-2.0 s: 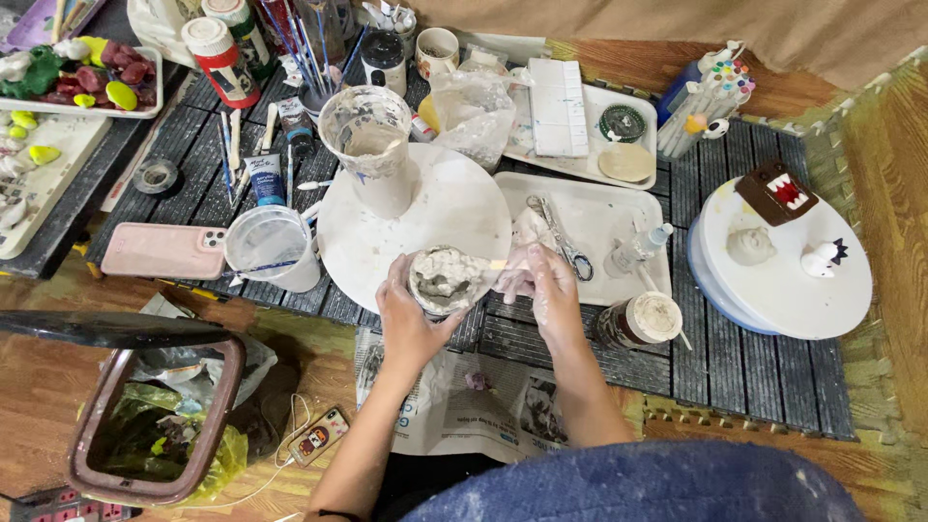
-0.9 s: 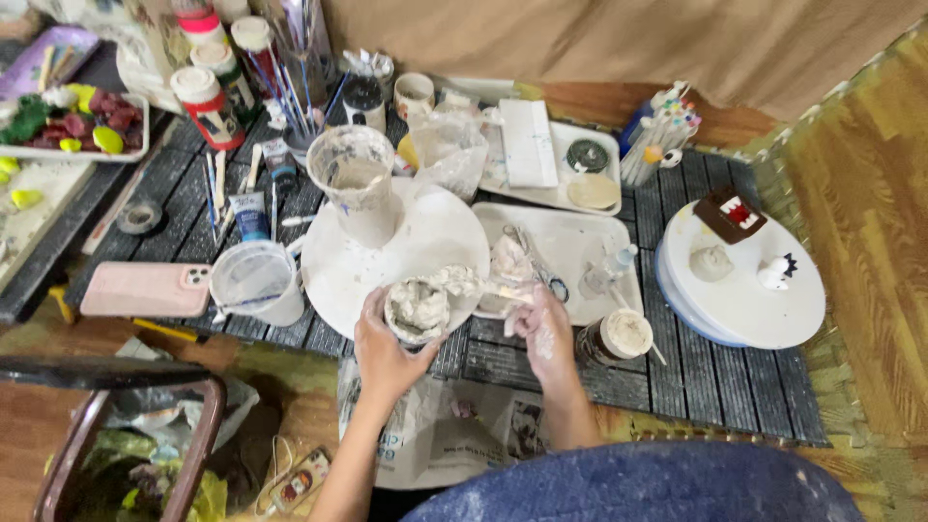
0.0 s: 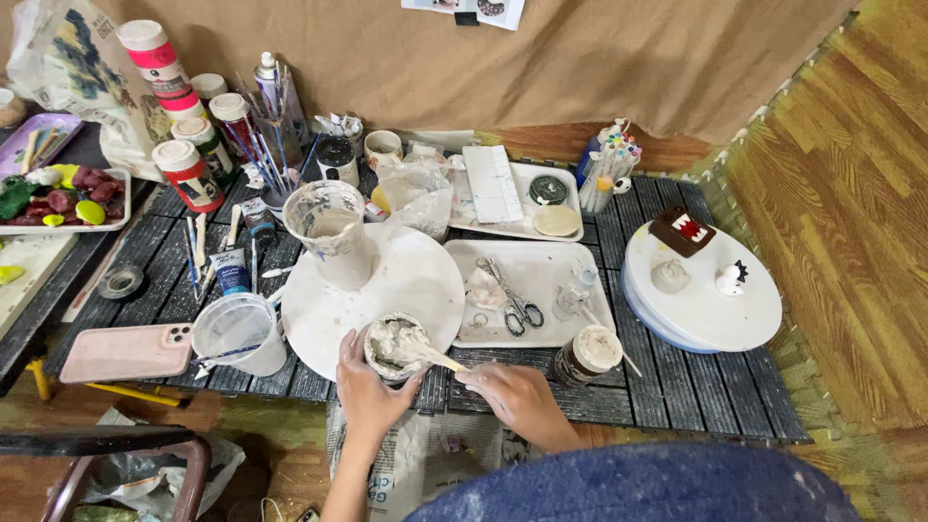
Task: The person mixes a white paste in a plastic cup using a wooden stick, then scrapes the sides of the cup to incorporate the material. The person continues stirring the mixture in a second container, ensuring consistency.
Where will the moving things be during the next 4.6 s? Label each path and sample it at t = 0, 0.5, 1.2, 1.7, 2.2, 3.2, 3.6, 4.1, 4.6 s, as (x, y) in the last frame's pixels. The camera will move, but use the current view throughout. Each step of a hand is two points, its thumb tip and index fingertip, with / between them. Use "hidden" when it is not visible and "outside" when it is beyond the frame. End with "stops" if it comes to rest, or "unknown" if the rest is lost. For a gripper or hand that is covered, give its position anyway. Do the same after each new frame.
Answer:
wooden mixing stick: (444, 361) (453, 356) (439, 339) (440, 317) (442, 330) (429, 319) (432, 333) (420, 336) (432, 341)
right hand: (476, 388)/(462, 372) (476, 365)/(475, 363) (461, 324)/(454, 329) (483, 305)/(470, 307) (470, 308)/(460, 315) (463, 306)/(454, 310) (464, 315)/(460, 318) (443, 341)/(443, 340) (447, 334)/(444, 333)

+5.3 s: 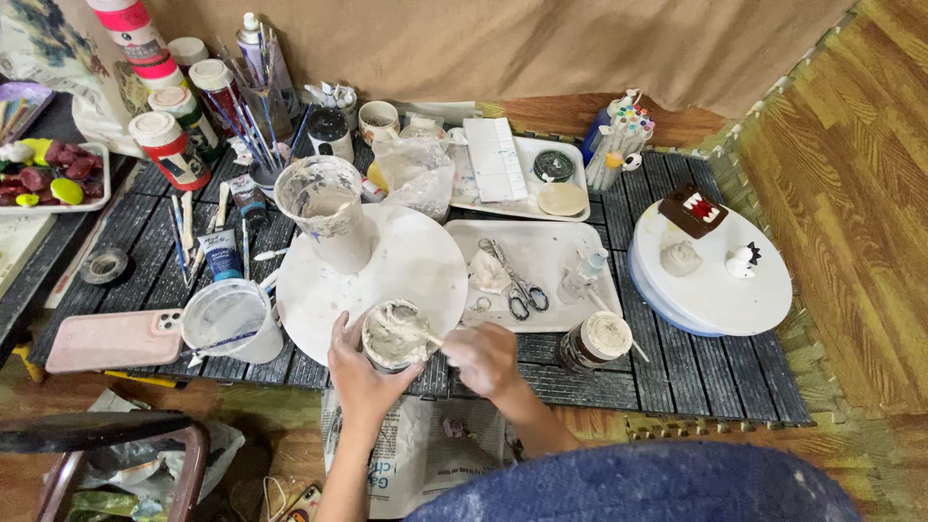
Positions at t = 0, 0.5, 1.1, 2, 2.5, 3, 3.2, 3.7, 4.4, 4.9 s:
wooden mixing stick: (429, 336) (400, 325) (419, 322) (409, 330) (424, 319) (436, 329) (442, 336) (435, 320) (441, 313) (467, 319)
right hand: (455, 344)/(448, 348) (415, 337)/(409, 330) (440, 312)/(430, 316) (423, 319)/(412, 324) (452, 312)/(445, 315) (460, 311)/(451, 316) (471, 311)/(455, 329) (464, 306)/(460, 314) (450, 300)/(445, 290) (488, 299)/(483, 290)

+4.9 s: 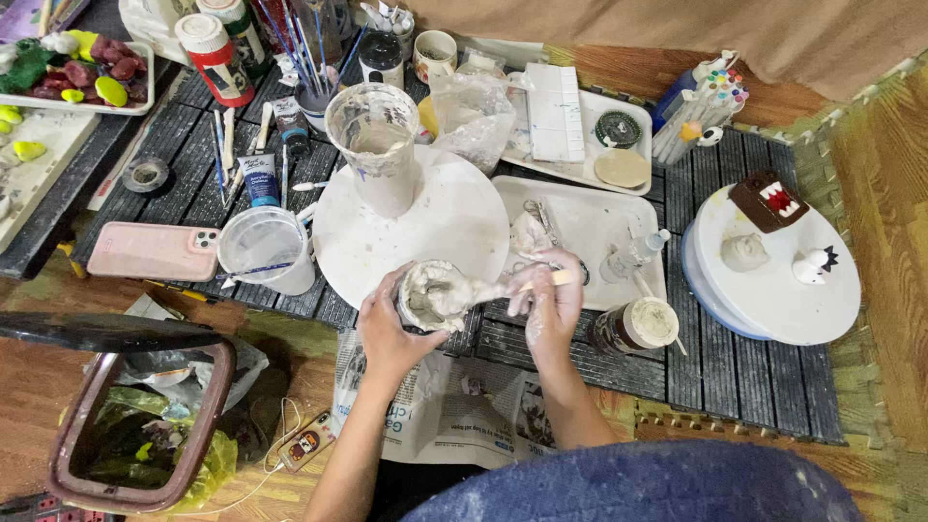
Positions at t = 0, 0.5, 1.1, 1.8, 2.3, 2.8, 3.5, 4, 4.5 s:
small plastic cup of white paste: (432, 297) (439, 299) (440, 297) (440, 296) (437, 296) (428, 288) (434, 293) (448, 287) (451, 289)
wooden mixing stick: (510, 287) (499, 290) (473, 302) (502, 308) (476, 294) (481, 298) (481, 286) (493, 309) (497, 308)
left hand: (447, 330)/(410, 268) (451, 332)/(411, 269) (454, 329)/(414, 268) (449, 330)/(415, 266) (450, 328)/(410, 268) (464, 321)/(385, 268) (438, 324)/(400, 261) (456, 326)/(423, 261) (455, 329)/(430, 267)
right hand: (536, 270)/(531, 259) (513, 278)/(517, 269) (514, 305)/(500, 310) (575, 317)/(552, 312) (513, 282)/(498, 276) (526, 302)/(512, 306) (516, 286)/(503, 286) (536, 304)/(513, 321) (541, 300)/(521, 305)

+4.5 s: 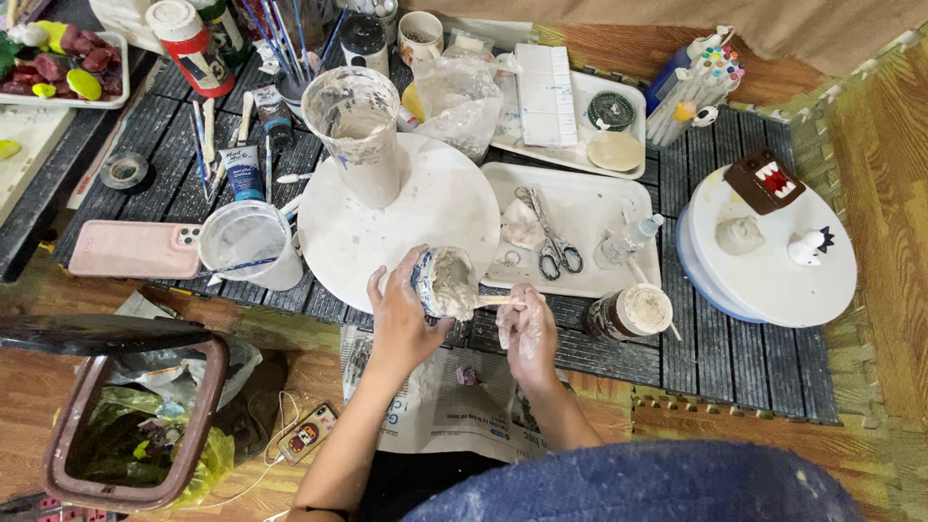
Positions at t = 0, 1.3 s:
right hand: (535, 292)/(515, 297) (514, 294)/(497, 297)

